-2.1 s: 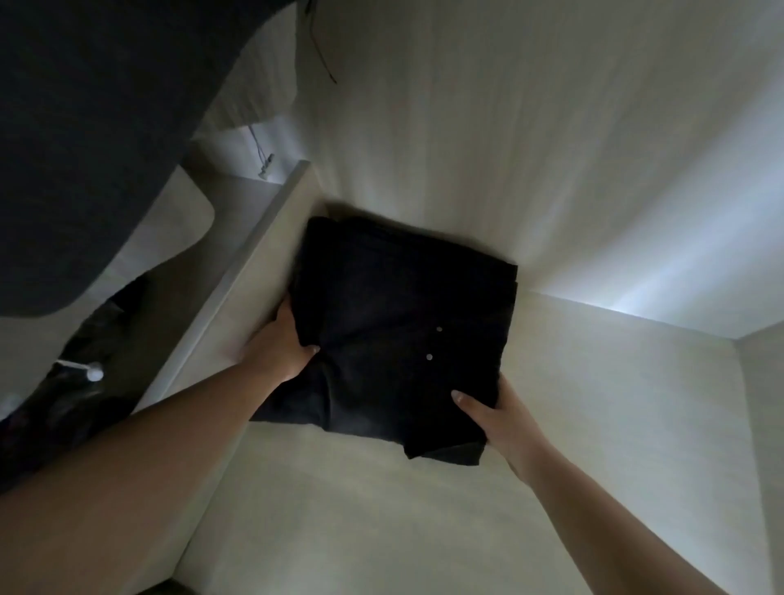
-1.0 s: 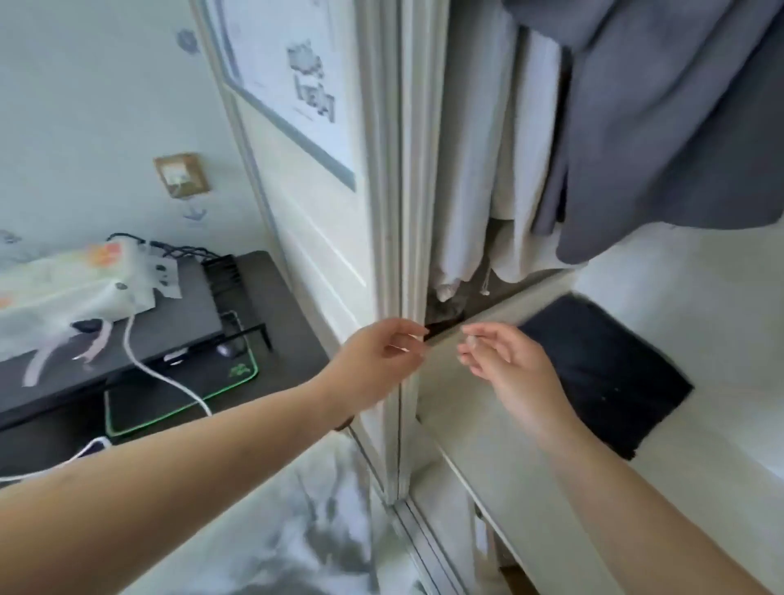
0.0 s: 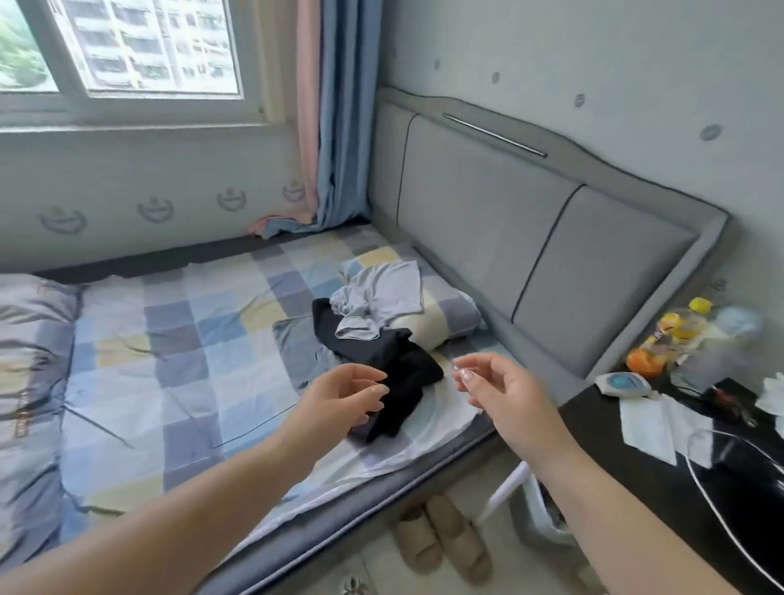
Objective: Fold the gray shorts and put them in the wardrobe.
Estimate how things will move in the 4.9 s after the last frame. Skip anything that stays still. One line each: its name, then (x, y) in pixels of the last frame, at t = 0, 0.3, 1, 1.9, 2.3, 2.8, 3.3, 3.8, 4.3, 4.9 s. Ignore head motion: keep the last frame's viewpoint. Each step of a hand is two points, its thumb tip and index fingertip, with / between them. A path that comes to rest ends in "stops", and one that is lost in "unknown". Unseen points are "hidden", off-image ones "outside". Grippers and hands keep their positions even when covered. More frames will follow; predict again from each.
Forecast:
gray shorts: (377, 296) (377, 296) (377, 296) (377, 295) (368, 274) (315, 266) (234, 284) (166, 252) (164, 262) (113, 263)
left hand: (383, 389)/(387, 383) (334, 311)/(336, 310) (323, 283)/(324, 284) (346, 329)/(340, 324) (357, 297)/(361, 288) (303, 291)/(289, 274) (225, 226)/(228, 236) (141, 138)/(148, 143) (126, 205)/(123, 170) (83, 165)/(96, 158)
right hand: (461, 372)/(452, 365) (401, 300)/(393, 295) (380, 283)/(374, 279) (369, 333)/(369, 325) (361, 309)/(357, 295) (325, 211)/(325, 217) (249, 200)/(261, 198) (189, 252)/(192, 214) (151, 158)/(128, 143) (130, 184)/(115, 178)

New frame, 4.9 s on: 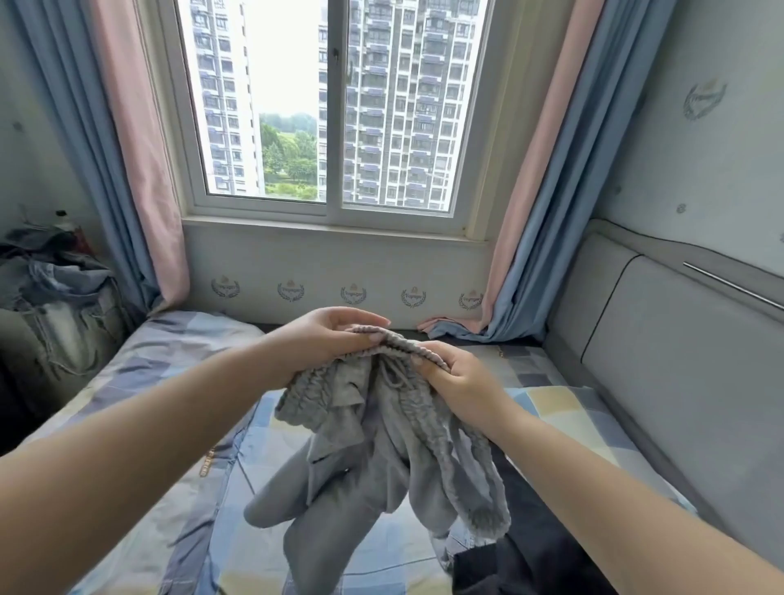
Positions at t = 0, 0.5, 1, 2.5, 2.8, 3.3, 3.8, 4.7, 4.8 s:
gray shorts: (374, 448) (361, 458) (347, 455) outside outside outside outside outside outside
left hand: (384, 340)/(391, 329) (285, 331)/(315, 330) (209, 367)/(218, 375) (200, 532)/(206, 533) (255, 493)/(256, 494) (260, 509)/(251, 504) outside/(218, 575) outside outside
right hand: (410, 358)/(398, 348) (492, 373)/(470, 372) (498, 377)/(469, 374) (417, 520)/(410, 516) (398, 499)/(394, 497) (356, 507)/(360, 504) (234, 546)/(240, 530) (307, 542)/(316, 517) (325, 539)/(332, 513)

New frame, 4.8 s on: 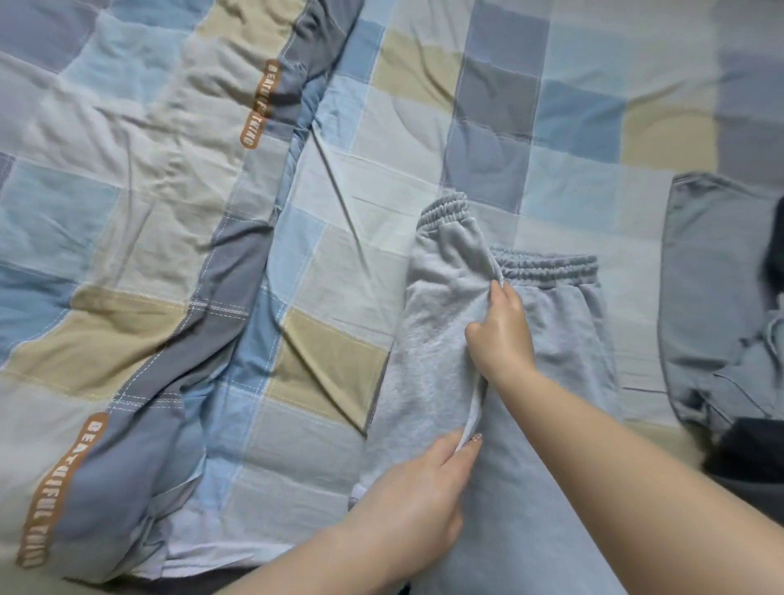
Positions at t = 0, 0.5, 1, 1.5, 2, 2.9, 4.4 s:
gray shorts: (490, 411) (515, 425) (499, 415) (510, 414) (519, 417) (520, 417) (558, 381)
left hand: (456, 498)/(476, 430) (646, 536)/(653, 470) (652, 567)/(637, 525) outside/(430, 592) outside/(429, 582) (397, 593)/outside (475, 322)/(475, 320)
right hand: (478, 319)/(497, 275) (625, 376)/(648, 328) (637, 558)/(613, 528) outside outside outside (710, 369)/(727, 366)

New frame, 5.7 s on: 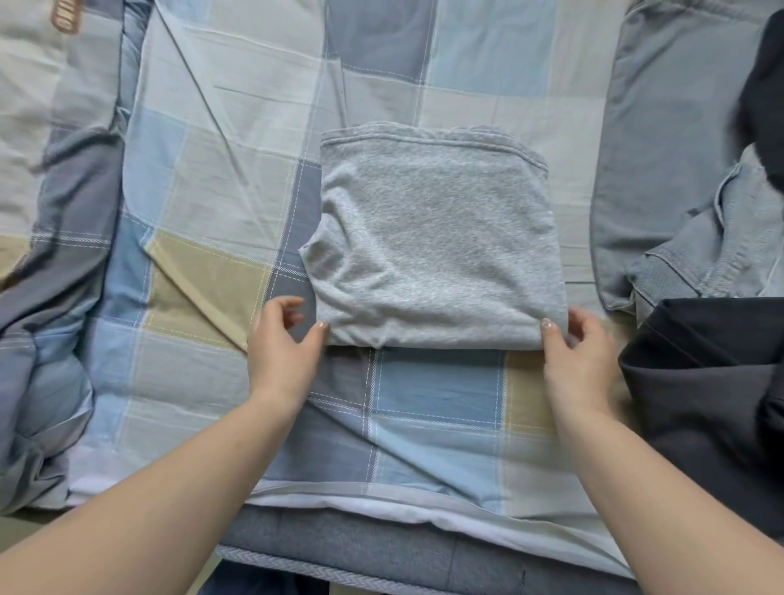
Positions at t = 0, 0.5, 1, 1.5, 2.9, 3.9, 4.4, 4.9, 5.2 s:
gray shorts: (435, 239) (435, 239) (442, 240) (485, 321) hidden hidden hidden hidden hidden
left hand: (325, 321)/(308, 306) (411, 254)/(389, 196) (382, 208)/(347, 207) (405, 265)/(397, 250) unknown
right hand: (542, 321)/(550, 309) (453, 250)/(482, 195) (515, 226)/(522, 226) (579, 311)/(580, 292) unknown

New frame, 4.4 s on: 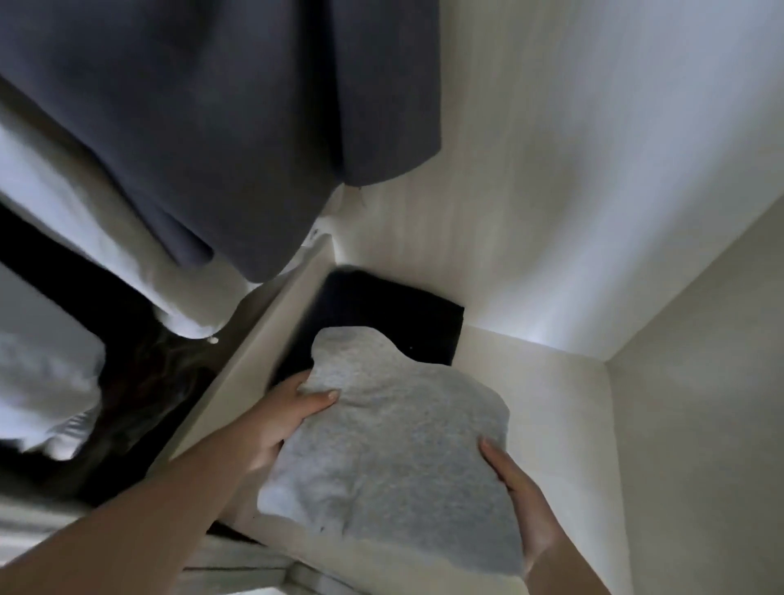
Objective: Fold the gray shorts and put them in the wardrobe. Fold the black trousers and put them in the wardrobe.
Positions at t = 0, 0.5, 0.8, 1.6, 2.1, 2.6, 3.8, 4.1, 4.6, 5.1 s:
gray shorts: (398, 451) (382, 328) (381, 334) (386, 343) (386, 343) hidden hidden hidden hidden hidden
left hand: (352, 392)/(346, 377) (356, 297)/(348, 287) (330, 335)/(320, 328) (317, 352)/(313, 343) (132, 465)/(139, 453) unknown
right hand: (466, 444)/(440, 439) (430, 334)/(423, 335) (415, 369)/(422, 360) (422, 364)/(428, 345) (219, 433)/(194, 425) unknown

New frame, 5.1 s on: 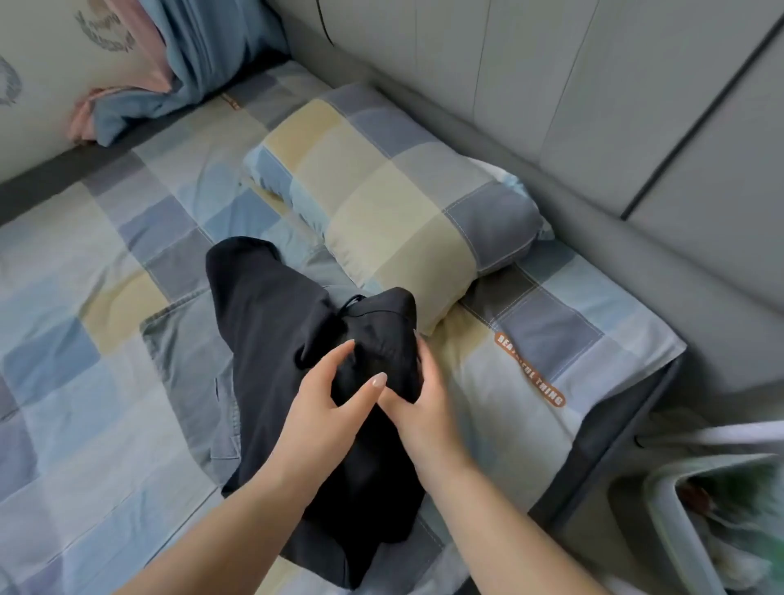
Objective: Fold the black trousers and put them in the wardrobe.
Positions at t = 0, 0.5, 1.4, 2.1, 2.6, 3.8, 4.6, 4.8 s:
black trousers: (325, 399) (219, 436) hidden hidden hidden hidden hidden hidden
left hand: (383, 370)/(356, 327) outside unknown
right hand: (369, 385)/(400, 329) outside unknown

